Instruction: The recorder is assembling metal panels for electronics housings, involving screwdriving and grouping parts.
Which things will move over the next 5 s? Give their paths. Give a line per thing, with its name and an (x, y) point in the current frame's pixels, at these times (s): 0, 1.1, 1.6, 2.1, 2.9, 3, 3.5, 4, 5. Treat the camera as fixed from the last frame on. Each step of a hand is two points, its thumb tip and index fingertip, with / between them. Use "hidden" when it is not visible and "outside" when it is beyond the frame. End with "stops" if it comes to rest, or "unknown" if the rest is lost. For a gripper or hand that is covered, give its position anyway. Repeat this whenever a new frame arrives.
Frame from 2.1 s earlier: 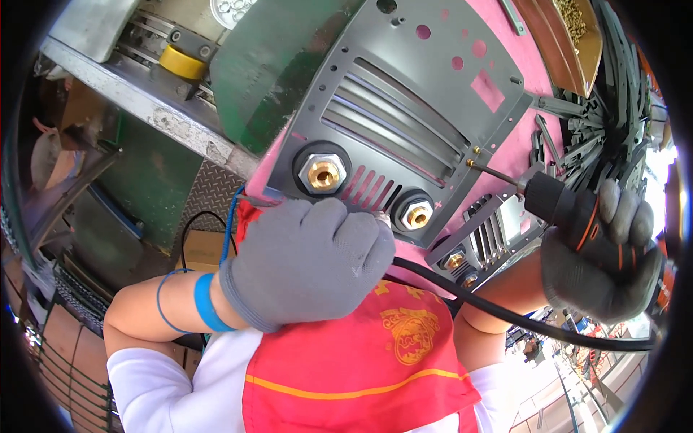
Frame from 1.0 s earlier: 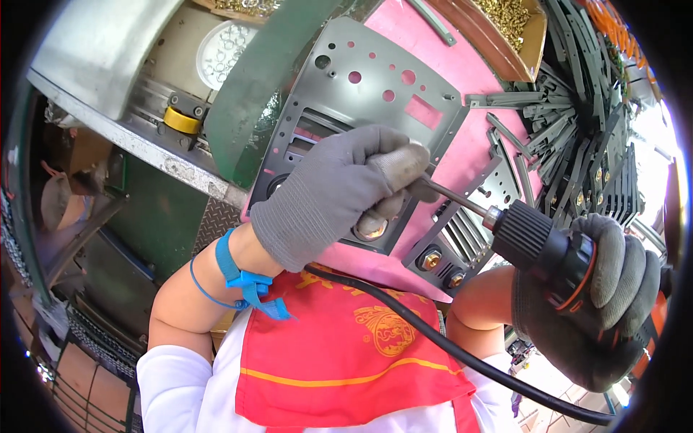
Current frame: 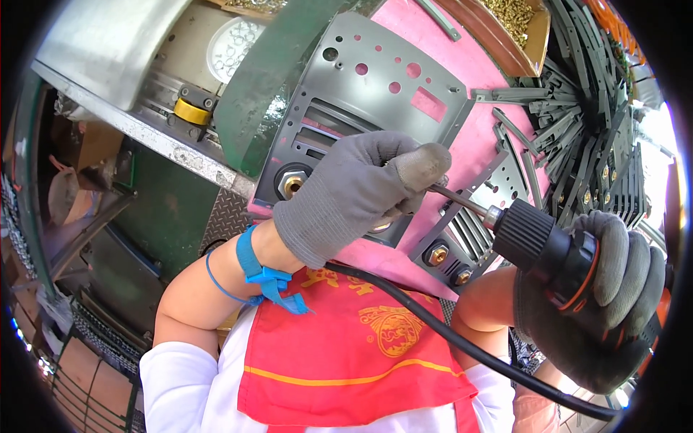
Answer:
black and orange electric screwdriver: hidden (517, 204) (554, 253) (553, 259) (557, 260) (556, 262) (545, 267) (511, 252) (490, 258)
gray vented metal panel with brass terminals: (365, 121) (364, 148) (365, 129) (365, 129) (365, 129) (365, 129) (365, 145) (371, 160) (373, 164)
left hand: (445, 150)/(427, 186) (324, 251)/(343, 226) (366, 213)/(379, 180) (416, 154)/(426, 178) (419, 131)/(437, 186) (419, 134)/(439, 186) (344, 255)/(352, 218) (327, 247)/(340, 233) (321, 259)/(340, 234)

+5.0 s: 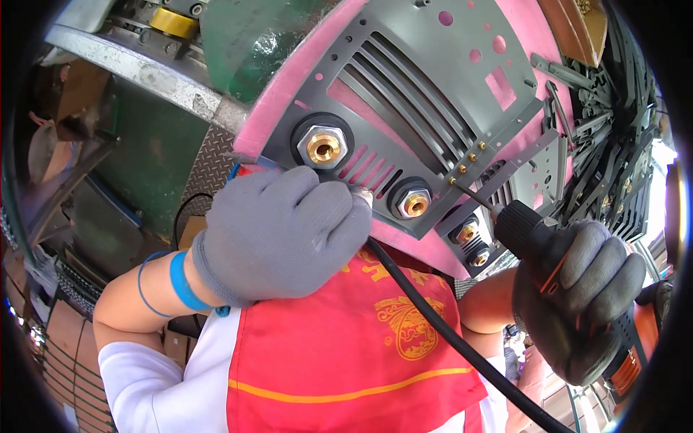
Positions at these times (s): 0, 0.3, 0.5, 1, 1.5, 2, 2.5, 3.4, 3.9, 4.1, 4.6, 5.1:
black and orange electric screwdriver: (544, 254) (597, 283) (605, 279) (617, 284) (617, 278) (615, 247) (584, 213) (572, 183) (620, 251) (625, 239) (634, 235) (614, 228)
gray vented metal panel with brass terminals: (406, 108) (429, 66) (429, 66) (429, 66) (429, 66) (493, 140) (493, 142) (493, 141) (500, 146) (500, 146) (500, 146) (493, 148)
left hand: (326, 223)/(357, 194) (426, 132)/(451, 123) (484, 118)/(487, 122) (543, 86)/(501, 156) outside/(374, 33) (411, 134)/(424, 77) (428, 147)/(434, 99) (418, 147)/(421, 118) (460, 69)/(472, 90) (476, 56)/(482, 94) (486, 49)/(495, 113) (436, 136)/(446, 93)
right hand: (597, 349)/(596, 316) (622, 383)/(629, 355) unknown

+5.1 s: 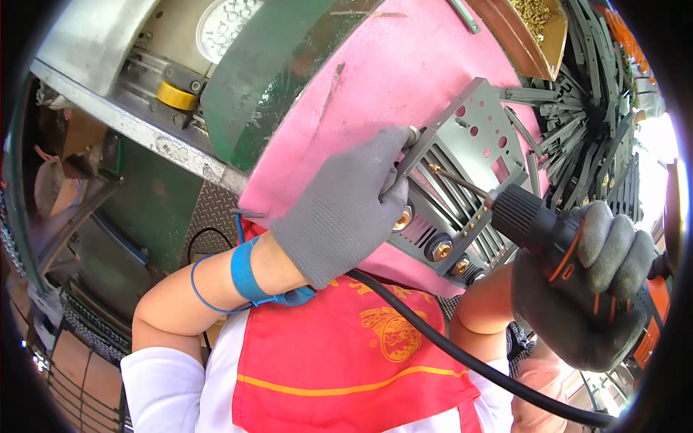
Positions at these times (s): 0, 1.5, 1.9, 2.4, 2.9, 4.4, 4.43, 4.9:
black and orange electric screwdriver: (557, 240) (564, 234) (573, 223) (572, 226) (547, 211) (583, 228) (583, 228) (559, 193)
left hand: (401, 181)/(409, 140) (413, 127)/(428, 138) (419, 94)/(441, 134) (425, 130)/(421, 119) (408, 172)/(412, 135) (447, 90)/(449, 149) (447, 91)/(451, 148) (417, 178)/(417, 134)
right hand: (625, 338)/(620, 299) (630, 349)/(631, 310) (637, 346)/(632, 306) (641, 326)/(635, 290) (639, 266)/(615, 246) unknown

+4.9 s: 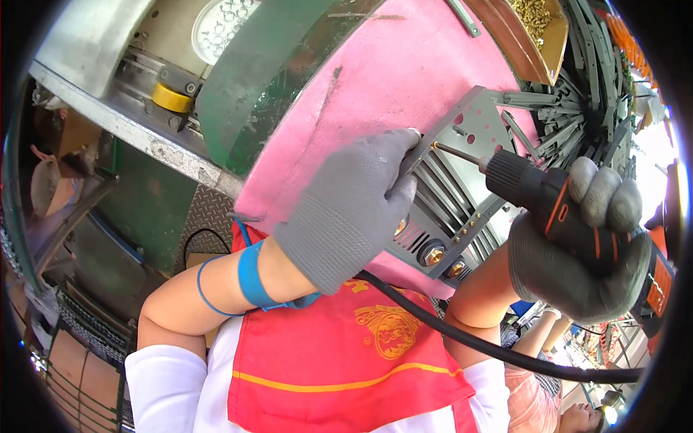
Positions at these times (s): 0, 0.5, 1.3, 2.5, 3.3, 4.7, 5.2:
black and orange electric screwdriver: (554, 201) (537, 188) (553, 321) (546, 308) (525, 294) (549, 300) (540, 297)
gray vented metal panel with brass terminals: (453, 182) (452, 190) (338, 103) stops
gray vented metal panel with brass terminals: (482, 244) (482, 244) (482, 244) (482, 244) (485, 245) (500, 252) (500, 252)
left hand: (413, 182)/(414, 138) (408, 173)/(413, 137) (498, 226)/(494, 223) (484, 232)/(474, 209) (451, 250)/(459, 222) (495, 213)/(480, 233) (499, 223)/(482, 241)
right hand: (642, 248)/(616, 234) (610, 226)/(599, 212) (571, 376)/(576, 359) (566, 373)/(572, 351) (551, 347)/(555, 322) (574, 366)/(579, 344) (570, 360)/(572, 339)

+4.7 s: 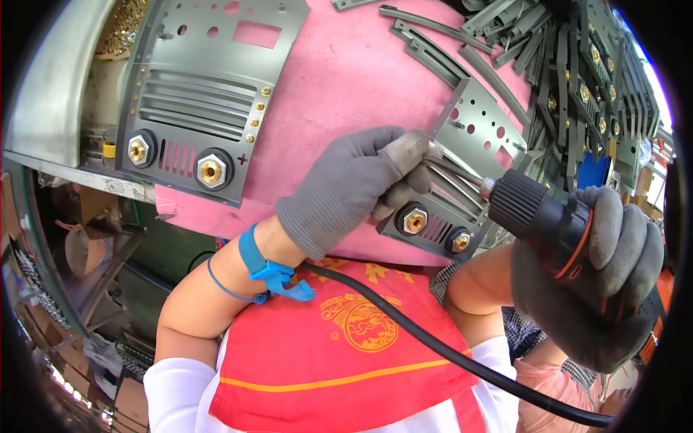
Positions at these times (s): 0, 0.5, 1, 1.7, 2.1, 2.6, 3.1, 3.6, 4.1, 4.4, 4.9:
black and orange electric screwdriver: (557, 232) (553, 233) (541, 225) (520, 211) (507, 200) (558, 214) (557, 218) (558, 222) (514, 188) (522, 205) (560, 249)
left hand: (415, 125)/(432, 165) (424, 135)/(433, 173) (408, 195)/(412, 149) (412, 199)/(408, 164) (408, 193)/(409, 166) (419, 132)/(431, 150) (419, 107)/(434, 162) (424, 155)/(415, 142) (417, 187)/(416, 147) (373, 214)/(373, 158) (382, 226)/(379, 215)
right hand: (621, 358)/(630, 307) (622, 333)/(623, 293) (607, 306)/(601, 272) (598, 275)/(584, 247) (575, 292)/(573, 253) (614, 322)/(622, 269) (631, 343)/(639, 290) (618, 336)/(623, 293) (579, 252)/(569, 210) (590, 289)/(588, 236) (605, 355)/(621, 313)

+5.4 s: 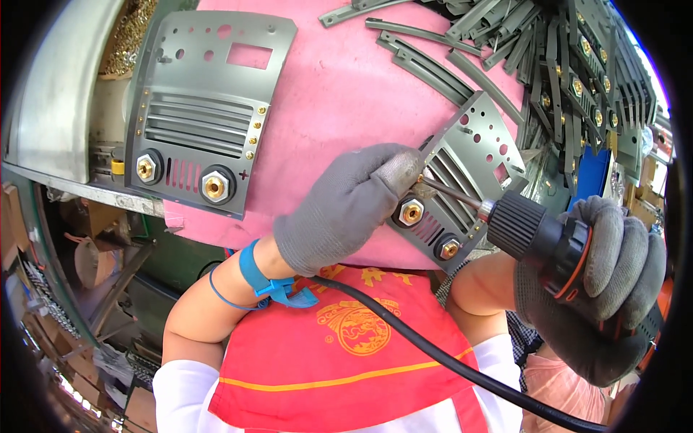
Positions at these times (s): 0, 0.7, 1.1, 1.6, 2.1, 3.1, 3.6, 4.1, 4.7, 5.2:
black and orange electric screwdriver: (554, 249) (555, 246) (556, 245) (550, 242) (560, 192) (548, 164) (617, 144) stops
gray vented metal panel with brass terminals: (202, 117) (202, 117) (202, 117) (202, 117) (202, 117) (202, 117) (202, 117) (175, 104) (293, 88) hidden
gray vented metal panel with brass terminals: (460, 182) (460, 182) (460, 182) (460, 182) (458, 185) (465, 180) (458, 181) (275, 118) (350, 162) (520, 211)
left hand: (419, 164)/(416, 185) (426, 135)/(437, 167) (423, 126)/(434, 169) (432, 128)/(443, 169) (419, 178)/(418, 138) (417, 167)/(417, 130) outside (129, 122)/(134, 92) (272, 239)/(280, 185) (501, 236)/(500, 192)
right hand: (611, 355)/(620, 315) (621, 340)/(634, 289) (624, 351)/(637, 298) (617, 353)/(631, 299) (639, 247)/(627, 222) (609, 203)/(589, 151) (530, 195)/(556, 180) (344, 169)/(338, 166) (418, 214)/(440, 158) (536, 249)/(537, 235)

